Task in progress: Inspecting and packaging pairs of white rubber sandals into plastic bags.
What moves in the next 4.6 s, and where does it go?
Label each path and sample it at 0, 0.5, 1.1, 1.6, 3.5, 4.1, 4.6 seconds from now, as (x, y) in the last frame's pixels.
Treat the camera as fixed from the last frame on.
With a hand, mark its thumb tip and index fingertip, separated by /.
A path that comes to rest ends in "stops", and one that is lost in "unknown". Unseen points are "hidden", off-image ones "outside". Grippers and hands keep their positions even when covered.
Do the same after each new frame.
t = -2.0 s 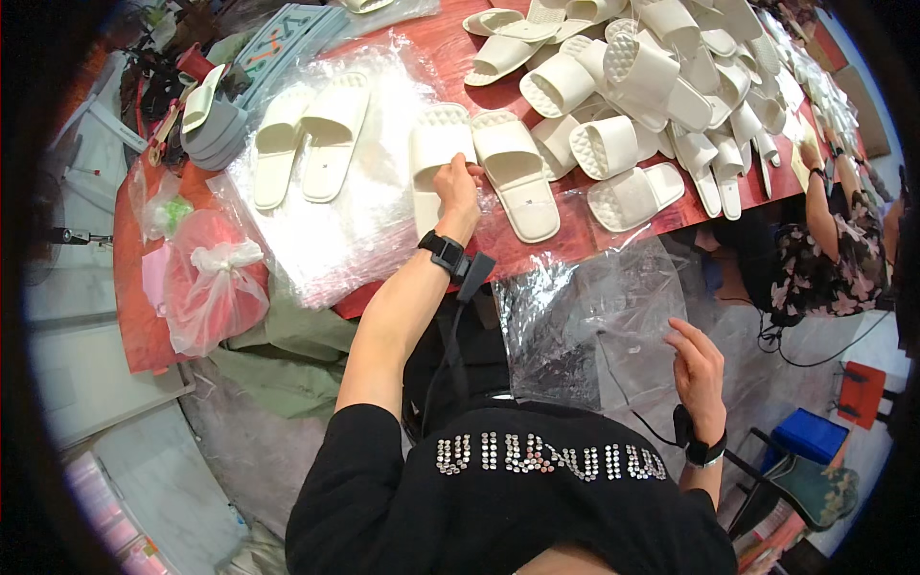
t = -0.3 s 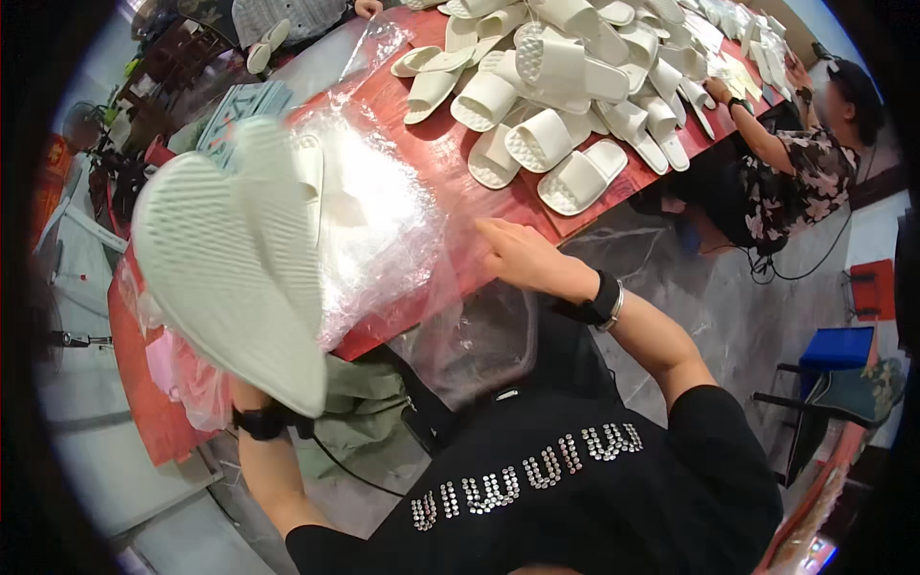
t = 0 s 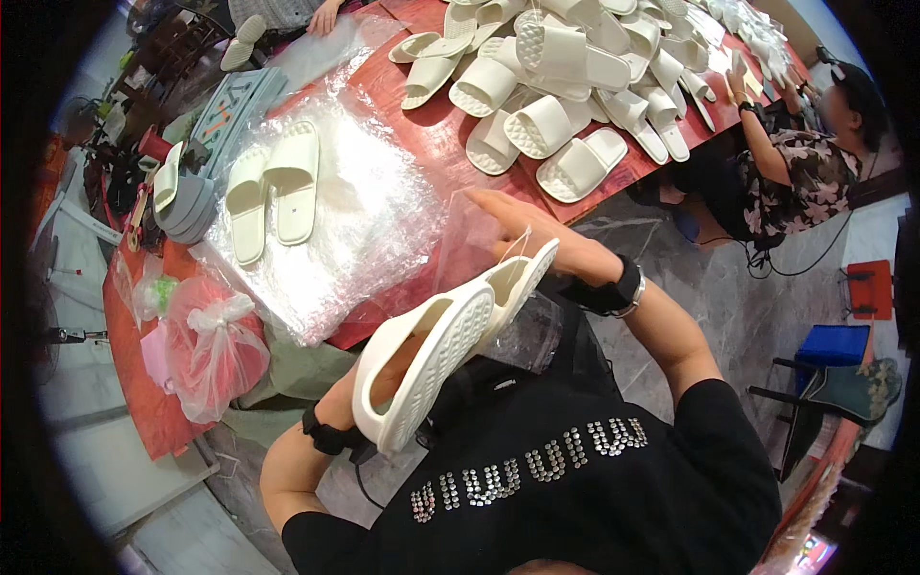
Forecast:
pair of white rubber sandals: (448, 342) hidden hidden hidden (390, 340) (336, 271) (367, 204)
clear plastic bag: (482, 273) (511, 300) (470, 281) (470, 282) (433, 240) (368, 211) (379, 229)
right hand: (490, 249)/(474, 194) (493, 211)/(498, 204) (421, 174)/(374, 162) (394, 210)/(395, 207) (424, 292)/(354, 254) (392, 348)/(340, 345) (468, 330)/(426, 316)

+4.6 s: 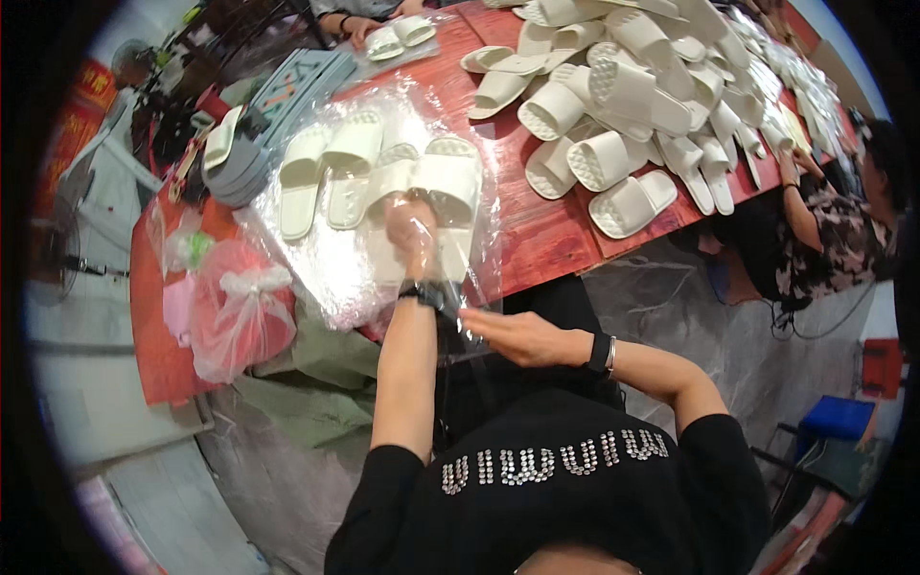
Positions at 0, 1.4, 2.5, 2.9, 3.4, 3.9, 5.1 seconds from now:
pair of white rubber sandals: (424, 204) (439, 236) (327, 406) (395, 338) (413, 322) (501, 221) (491, 226)
clear plastic bag: (434, 230) (455, 253) (326, 413) (389, 342) (407, 327) (493, 258) (495, 243)
left hand: (418, 201)/(414, 206) (483, 301)/(462, 249) (290, 438)/(281, 419) (335, 356)/(328, 335) (350, 343)/(344, 314) (456, 295)/(451, 291) (495, 292)/(499, 282)
right hand: (503, 341)/(468, 320) (468, 261)/(468, 264) (379, 374)/(358, 339) (442, 308)/(424, 272) (468, 244)/(448, 246) (566, 180)/(553, 170) (547, 222)/(532, 221)

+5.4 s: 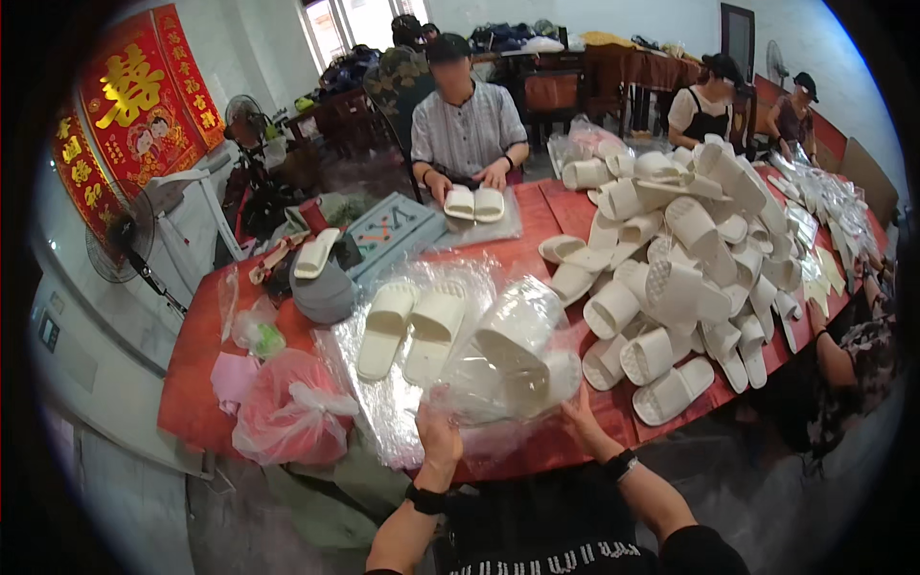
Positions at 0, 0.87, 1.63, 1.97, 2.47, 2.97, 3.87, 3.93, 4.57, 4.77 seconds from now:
pair of white rubber sandals: (513, 356) (533, 403) (539, 399) (539, 399) (539, 399) (540, 393) (507, 445) stops
clear plastic bag: (503, 367) (524, 419) (528, 428) (529, 429) (540, 430) (537, 429) (520, 481) stops
white rubber sandal: (657, 354) (657, 354) (657, 354) (657, 354) (657, 354) (657, 354) (542, 407) (535, 407) (530, 402) (514, 402)
white rubber sandal: (617, 302) (617, 302) (617, 302) (617, 302) (617, 302) (617, 302) (617, 302) (617, 302) (566, 343) (559, 334)
left hand: (450, 401)/(444, 387) (486, 481)/(483, 454) (477, 457)/(473, 437) (469, 460)/(469, 446) (521, 478)/(531, 478) (529, 460)/(542, 441) (494, 437)/(488, 422) (501, 429)/(485, 407) (478, 389)/(480, 391) (445, 387)/(451, 387)
right hand: (562, 402)/(576, 377) (541, 445)/(555, 426) (575, 438)/(584, 422) (538, 502)/(527, 478) (572, 504)/(571, 501) (615, 432)/(612, 403) (542, 430)/(533, 407) (562, 407)/(556, 391) (564, 353)/(563, 350) (562, 357)/(560, 356)

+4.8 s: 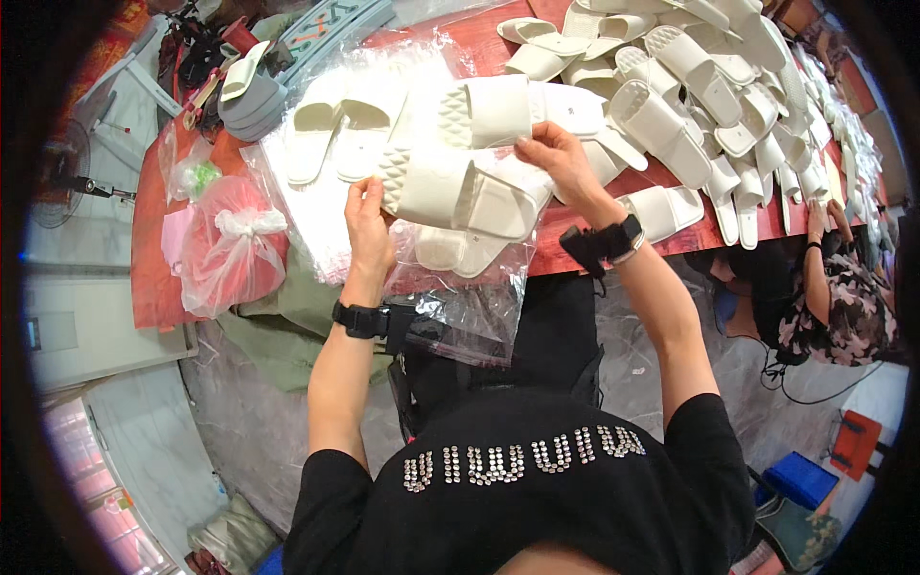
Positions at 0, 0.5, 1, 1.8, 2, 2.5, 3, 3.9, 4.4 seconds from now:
white rubber sandal: (460, 194) (461, 224) (467, 226) (478, 233) (485, 233) (543, 219) (623, 211) (579, 250) (575, 198)
white rubber sandal: (517, 112) (520, 197) (537, 224) (548, 226) (564, 227) (615, 224) (664, 250) (639, 246) (627, 193)
left hand: (375, 179)/(383, 178) (417, 169)/(421, 169) (422, 179)/(421, 173) (445, 184)/(445, 179) (494, 221)/(456, 186) (532, 209)/(517, 160) (626, 189)/(611, 160) (637, 225)/(631, 191) (607, 153)/(602, 121)
right hand: (521, 141)/(519, 140) (491, 238)/(490, 207) (540, 243)/(529, 227) (541, 280)/(540, 271) (563, 277)/(561, 269) (594, 288)/(595, 276) (631, 295)/(632, 281) (616, 290)/(613, 283) (685, 316)/(684, 308)

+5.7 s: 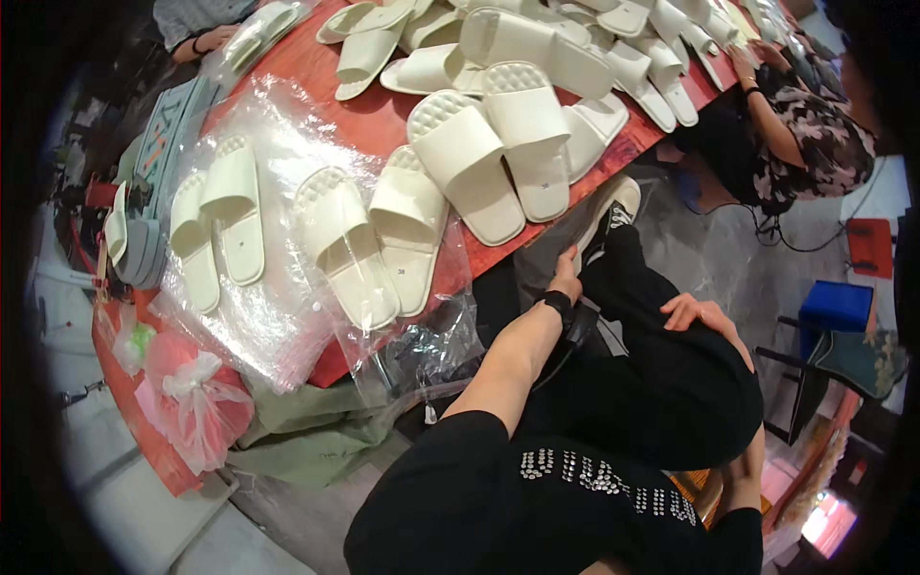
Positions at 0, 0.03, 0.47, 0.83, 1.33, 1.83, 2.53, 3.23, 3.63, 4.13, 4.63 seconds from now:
white rubber sandal: (464, 165) (464, 165) (464, 165) (464, 165) (464, 165) (460, 168) (611, 226) (562, 249) (534, 221) stops
white rubber sandal: (528, 139) (528, 139) (528, 139) (528, 139) (528, 139) (521, 137) (657, 217) (614, 225) (580, 201) stops
left hand: (569, 241)/(581, 252) (569, 241)/(580, 252) (559, 239)/(573, 248) (551, 240)/(570, 248) (580, 238)/(571, 223) (452, 169)/(428, 114) (603, 229)/(619, 174) (572, 232)/(564, 209) (552, 246)/(547, 235) (550, 260)/(549, 251) (550, 272)/(549, 261)
right hand: (703, 312)/(676, 335) (704, 313)/(677, 335) (701, 317)/(670, 342) (693, 289)/(656, 324) (692, 261)/(670, 257) (555, 176)/(562, 142) (673, 211)/(665, 205) (633, 219)/(635, 216) (656, 235)/(654, 229) (666, 251)/(659, 251) (676, 262)/(668, 262)

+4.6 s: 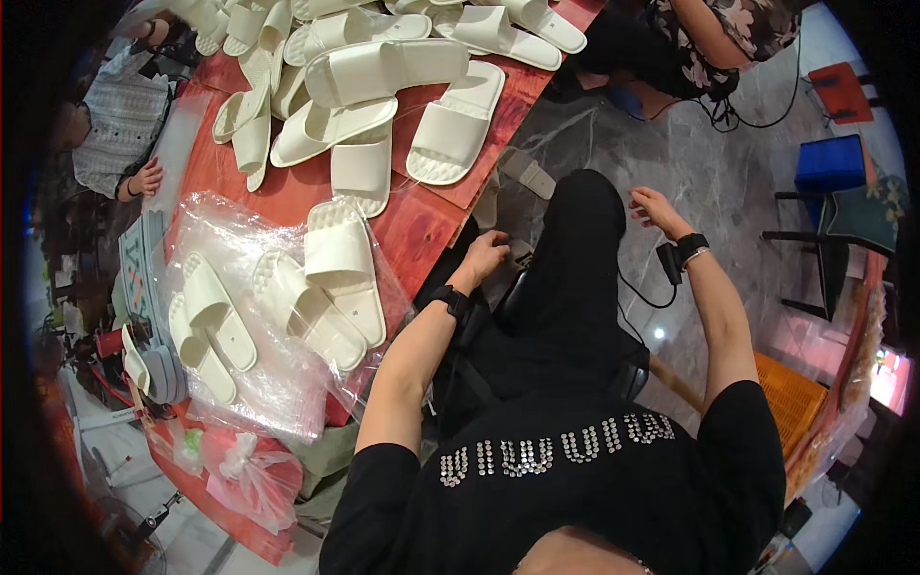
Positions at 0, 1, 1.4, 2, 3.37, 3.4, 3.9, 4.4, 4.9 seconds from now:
left hand: (507, 249)/(506, 238) (524, 285)/(519, 262) (527, 292)/(527, 275) (523, 302)/(526, 289) (519, 302)/(520, 288) (518, 303)/(520, 289) (528, 293)/(530, 278) (517, 254)/(520, 244) (514, 250)/(514, 238)
right hand: (632, 193)/(627, 195) (584, 252)/(591, 253) (599, 297)/(611, 307) (607, 301)/(614, 311) (601, 295)/(605, 310) (600, 294)/(603, 310) (621, 277)/(619, 291) (611, 130)/(613, 129) (551, 149)/(533, 140)

